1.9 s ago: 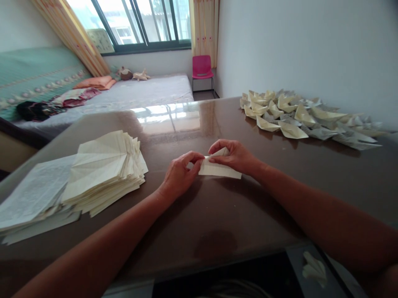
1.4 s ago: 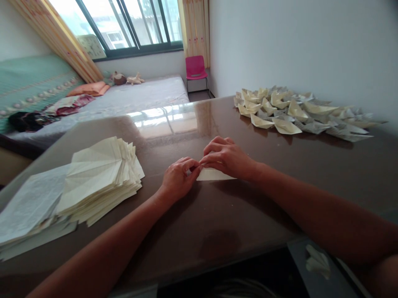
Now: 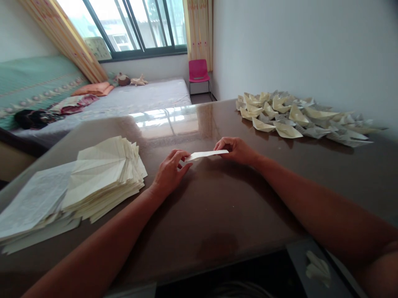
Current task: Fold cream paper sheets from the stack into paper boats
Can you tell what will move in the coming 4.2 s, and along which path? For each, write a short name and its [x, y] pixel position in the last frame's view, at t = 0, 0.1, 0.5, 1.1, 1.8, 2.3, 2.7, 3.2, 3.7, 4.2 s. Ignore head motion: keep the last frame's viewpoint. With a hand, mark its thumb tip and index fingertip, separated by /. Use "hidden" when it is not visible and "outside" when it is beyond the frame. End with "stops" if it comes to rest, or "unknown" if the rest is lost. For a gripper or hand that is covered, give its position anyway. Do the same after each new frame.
folded cream paper sheet: [206, 155] [206, 156] [206, 156] [205, 156] [205, 157] [209, 167] [209, 167] stops
left hand: [192, 164]/[189, 157] [193, 165]/[191, 160] [190, 165]/[192, 159] [194, 163]/[193, 160] [190, 164]/[196, 161] [195, 178]/[202, 177] [198, 178]/[205, 175] [200, 177]/[203, 177] [198, 167]/[200, 165] [199, 167]/[201, 165]
right hand: [218, 158]/[220, 154] [218, 159]/[220, 155] [218, 158]/[218, 156] [217, 159]/[217, 158] [218, 157]/[217, 157] [230, 167]/[216, 164] [227, 174]/[218, 174] [222, 170]/[220, 173] [218, 164]/[219, 165] [219, 166]/[223, 168]

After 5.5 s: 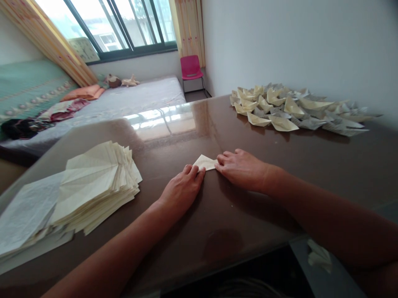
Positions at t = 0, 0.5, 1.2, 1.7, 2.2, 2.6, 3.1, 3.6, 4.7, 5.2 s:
folded cream paper sheet: [205, 163] [205, 164] [201, 166] [197, 171] [200, 172] [199, 171] [198, 174] [196, 175] [200, 179] [199, 159]
left hand: [197, 182]/[206, 171] [189, 181]/[197, 169] [198, 175]/[199, 166] [202, 178]/[199, 159] [202, 178]/[201, 160] [198, 172]/[199, 164] [199, 174]/[198, 171] [198, 171]/[195, 172] [199, 171]/[199, 174] [186, 163]/[185, 161]
right hand: [223, 172]/[221, 173] [225, 169]/[223, 173] [211, 170]/[211, 169] [212, 176]/[209, 172] [210, 172]/[207, 167] [213, 169]/[205, 167] [207, 169]/[204, 168] [206, 174]/[201, 173] [203, 175]/[208, 177] [214, 162]/[217, 166]

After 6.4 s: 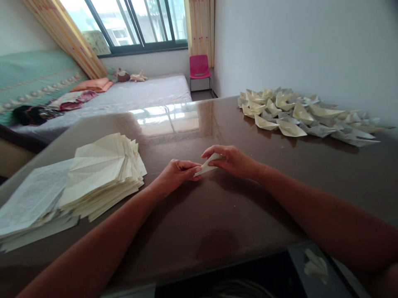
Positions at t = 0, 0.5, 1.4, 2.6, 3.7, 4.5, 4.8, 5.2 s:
folded cream paper sheet: [210, 165] [211, 169] [216, 167] [219, 174] [209, 166] [208, 167] [205, 170] [206, 174]
left hand: [204, 170]/[204, 170] [203, 170]/[205, 169] [204, 164]/[202, 165] [204, 168]/[196, 176] [205, 169]/[200, 171] [201, 166]/[199, 171] [202, 166]/[199, 161] [197, 171]/[197, 166]
right hand: [211, 164]/[204, 159] [207, 168]/[205, 166] [207, 162]/[207, 160] [206, 165]/[207, 170] [210, 176]/[198, 161] [211, 165]/[203, 158] [205, 165]/[198, 159] [213, 167]/[201, 161]

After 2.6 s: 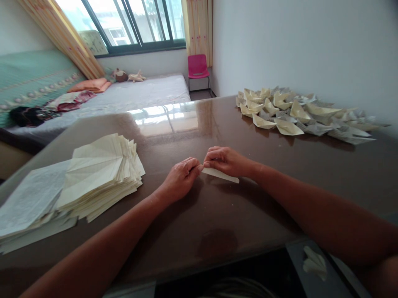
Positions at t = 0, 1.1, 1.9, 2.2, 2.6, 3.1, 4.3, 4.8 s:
folded cream paper sheet: [217, 173] [207, 165] [206, 166] [203, 169] [204, 173] [204, 174] [205, 176] [203, 177]
left hand: [201, 167]/[194, 176] [202, 168]/[198, 170] [199, 165]/[197, 170] [200, 165]/[197, 161] [196, 170]/[195, 166] [195, 175]/[198, 169] [201, 177]/[206, 165] [198, 179]/[206, 165]
right hand: [204, 165]/[205, 169] [207, 175]/[196, 161] [208, 164]/[201, 158] [203, 164]/[196, 159] [211, 167]/[199, 161] [212, 168]/[207, 168] [212, 176]/[210, 174] [208, 185]/[208, 187]

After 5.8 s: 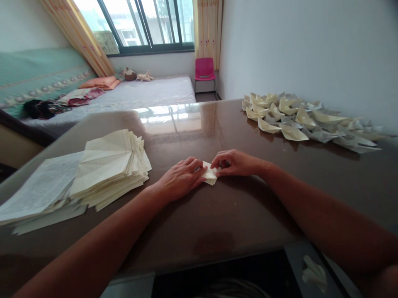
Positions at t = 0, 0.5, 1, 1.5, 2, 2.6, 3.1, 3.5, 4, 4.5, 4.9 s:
folded cream paper sheet: [209, 174] [209, 173] [208, 172] [208, 173] [209, 173] [209, 173] [210, 172] [207, 171] [205, 166] [206, 164] [211, 170]
left hand: [206, 180]/[208, 171] [202, 177]/[204, 178] [201, 169]/[201, 164] [202, 172]/[205, 169] [199, 178]/[203, 173] [200, 176]/[202, 174] [200, 179]/[202, 175] [200, 176]/[201, 173] [198, 167]/[203, 164] [201, 170]/[204, 164] [206, 175]/[209, 174]
right hand: [217, 175]/[212, 170] [217, 172]/[213, 173] [212, 166]/[212, 165] [212, 166]/[212, 166] [216, 167]/[213, 167] [229, 175]/[218, 174] [214, 171]/[219, 168] [212, 165]/[213, 158] [209, 177]/[198, 163] [213, 166]/[211, 165] [220, 173]/[218, 171]

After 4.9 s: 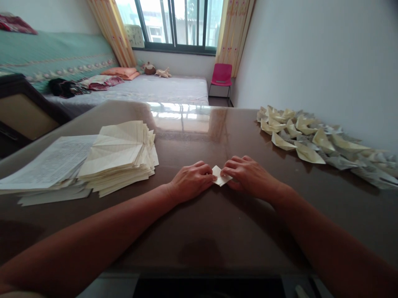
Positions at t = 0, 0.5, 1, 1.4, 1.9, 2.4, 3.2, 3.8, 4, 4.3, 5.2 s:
left hand: [213, 181]/[216, 181] [212, 170]/[215, 167] [212, 172]/[219, 166] [211, 172]/[219, 167] [205, 171]/[214, 167] [210, 182]/[215, 176] [207, 182]/[209, 178] [205, 180]/[206, 178] [207, 177]/[208, 174] [206, 174]/[211, 170] [209, 175]/[215, 168]
right hand: [228, 182]/[225, 179] [223, 171]/[223, 173] [222, 171]/[225, 171] [222, 171]/[225, 172] [222, 172]/[224, 171] [225, 178]/[217, 173] [236, 187]/[232, 187] [224, 174]/[224, 164] [219, 179]/[215, 166] [219, 175]/[215, 169] [220, 179]/[214, 161]

